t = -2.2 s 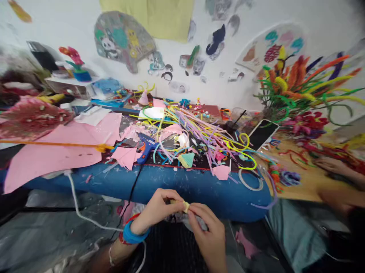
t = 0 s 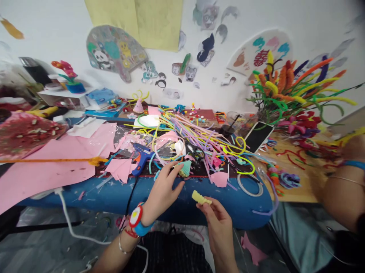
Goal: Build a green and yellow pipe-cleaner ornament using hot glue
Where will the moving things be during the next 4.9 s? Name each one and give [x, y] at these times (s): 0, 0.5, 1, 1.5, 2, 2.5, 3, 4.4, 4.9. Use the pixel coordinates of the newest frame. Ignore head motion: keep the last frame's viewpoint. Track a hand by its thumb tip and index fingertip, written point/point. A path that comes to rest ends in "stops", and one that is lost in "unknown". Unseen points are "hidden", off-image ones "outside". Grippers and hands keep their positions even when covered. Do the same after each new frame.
yellow zigzag pipe-cleaner strip: [200, 199] [199, 181] [194, 176] [193, 173] [190, 174] [189, 172] [190, 175] [182, 173] [179, 191]
mint-green triangular pipe-cleaner ornament: [185, 168] [192, 172] [193, 166] [191, 164] [190, 165] [189, 164] [188, 165] [182, 164] [180, 179]
left hand: [181, 180]/[185, 165] [188, 179]/[192, 168] [187, 174]/[193, 166] [184, 167]/[191, 162] [182, 164]/[190, 161] [187, 172]/[190, 157] [186, 175]/[189, 158] [183, 174]/[180, 161] [175, 181]/[176, 152]
right hand: [204, 202]/[204, 198] [203, 180]/[201, 180] [197, 175]/[196, 176] [200, 173]/[198, 174] [196, 174]/[195, 174] [194, 174]/[193, 173] [193, 177]/[193, 172] [189, 183]/[184, 169] [173, 205]/[170, 203]

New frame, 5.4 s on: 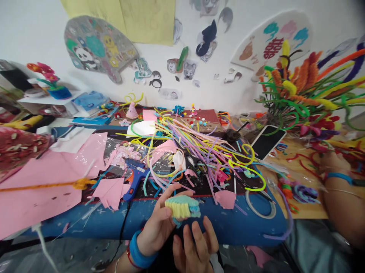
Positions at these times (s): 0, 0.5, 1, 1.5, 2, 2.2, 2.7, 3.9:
yellow zigzag pipe-cleaner strip: [179, 211] [178, 198] [185, 211] [181, 220] [191, 197] stops
mint-green triangular pipe-cleaner ornament: [184, 204] [182, 192] [184, 201] [166, 208] [122, 201] [97, 186] [113, 184] [117, 179]
blue hot glue gun: [136, 174] [136, 174] [136, 174] [136, 174] [136, 174] [133, 173] [152, 182] hidden
left hand: [172, 208]/[181, 186] [177, 200]/[173, 192] [181, 216]/[178, 202] [169, 215]/[167, 202] [126, 203]/[120, 191] [102, 188]/[102, 180] [116, 188]/[113, 177] [113, 185]/[111, 177]
right hand: [181, 233]/[174, 228] [186, 219]/[183, 202] [191, 217]/[195, 206] [185, 221]/[190, 227] [144, 194]/[151, 198] [127, 182]/[137, 188] [141, 184]/[134, 186] unknown

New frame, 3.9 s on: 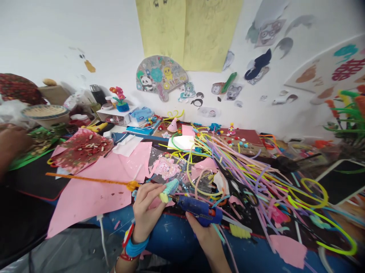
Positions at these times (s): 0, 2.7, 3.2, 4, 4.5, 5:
mint-green triangular pipe-cleaner ornament: [169, 190] [166, 196] [164, 195] stops
blue hot glue gun: hidden hidden hidden [202, 212] [200, 215] [198, 219]
left hand: [164, 194]/[166, 187] [164, 196]/[162, 196] [163, 195]/[159, 195] stops

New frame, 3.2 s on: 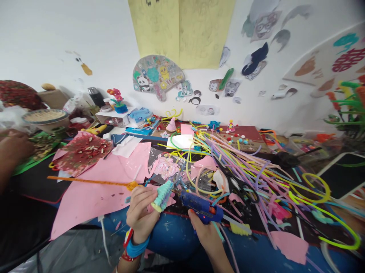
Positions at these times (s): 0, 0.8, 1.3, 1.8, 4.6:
mint-green triangular pipe-cleaner ornament: [163, 195] [162, 195] [161, 194] [160, 194] [154, 210]
blue hot glue gun: hidden [200, 210] [199, 212] [197, 217] [162, 186]
left hand: [161, 195]/[157, 195] [161, 195]/[157, 196] [161, 196]/[156, 195] [159, 195]/[156, 194] [158, 211]/[151, 205]

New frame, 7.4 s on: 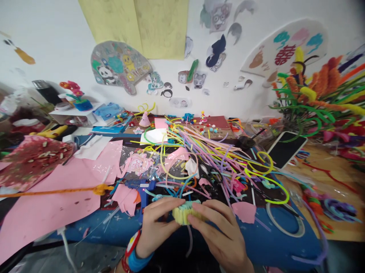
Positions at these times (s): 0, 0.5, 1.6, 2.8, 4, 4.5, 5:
yellow zigzag pipe-cleaner strip: [184, 217] [187, 219] [186, 223] [191, 217] [199, 210] [200, 212] [201, 223]
mint-green triangular pipe-cleaner ornament: [186, 209] [183, 211] [179, 216] [198, 215] [205, 218] [205, 217] [208, 226]
left hand: [186, 216]/[185, 203] [177, 219]/[178, 211] [173, 229]/[173, 219] [191, 223]/[183, 198] [200, 252]/[199, 218] [197, 257]/[201, 217] [189, 218]/[207, 213]
right hand: [203, 222]/[188, 217] [190, 253]/[179, 234] outside/[172, 241] [191, 224]/[193, 209] [203, 223]/[203, 211] [208, 224]/[205, 211] [203, 224]/[200, 213]

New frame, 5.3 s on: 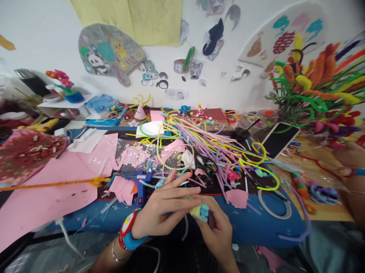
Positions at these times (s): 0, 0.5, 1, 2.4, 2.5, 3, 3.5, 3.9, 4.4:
yellow zigzag pipe-cleaner strip: [196, 211] [195, 205] [200, 206] [198, 217] [197, 219] [196, 219] [204, 212] [199, 204] [193, 203]
mint-green triangular pipe-cleaner ornament: [202, 212] [202, 212] [203, 203] [205, 215] [204, 216] [204, 219] [208, 218] [200, 215] [194, 214]
left hand: [185, 206]/[203, 204] [185, 221]/[198, 206] [196, 258]/[204, 213] [191, 238]/[195, 195] [193, 234]/[196, 202] [195, 223]/[196, 209] [196, 223]/[206, 216] [191, 213]/[201, 206] [184, 214]/[198, 197]
right hand: [195, 212]/[193, 202] [201, 213]/[198, 203] [209, 213]/[205, 203] [202, 219]/[202, 212] [199, 220]/[199, 213] [198, 222]/[197, 213] [195, 222]/[195, 210] [194, 218]/[195, 206] [197, 216]/[193, 205]

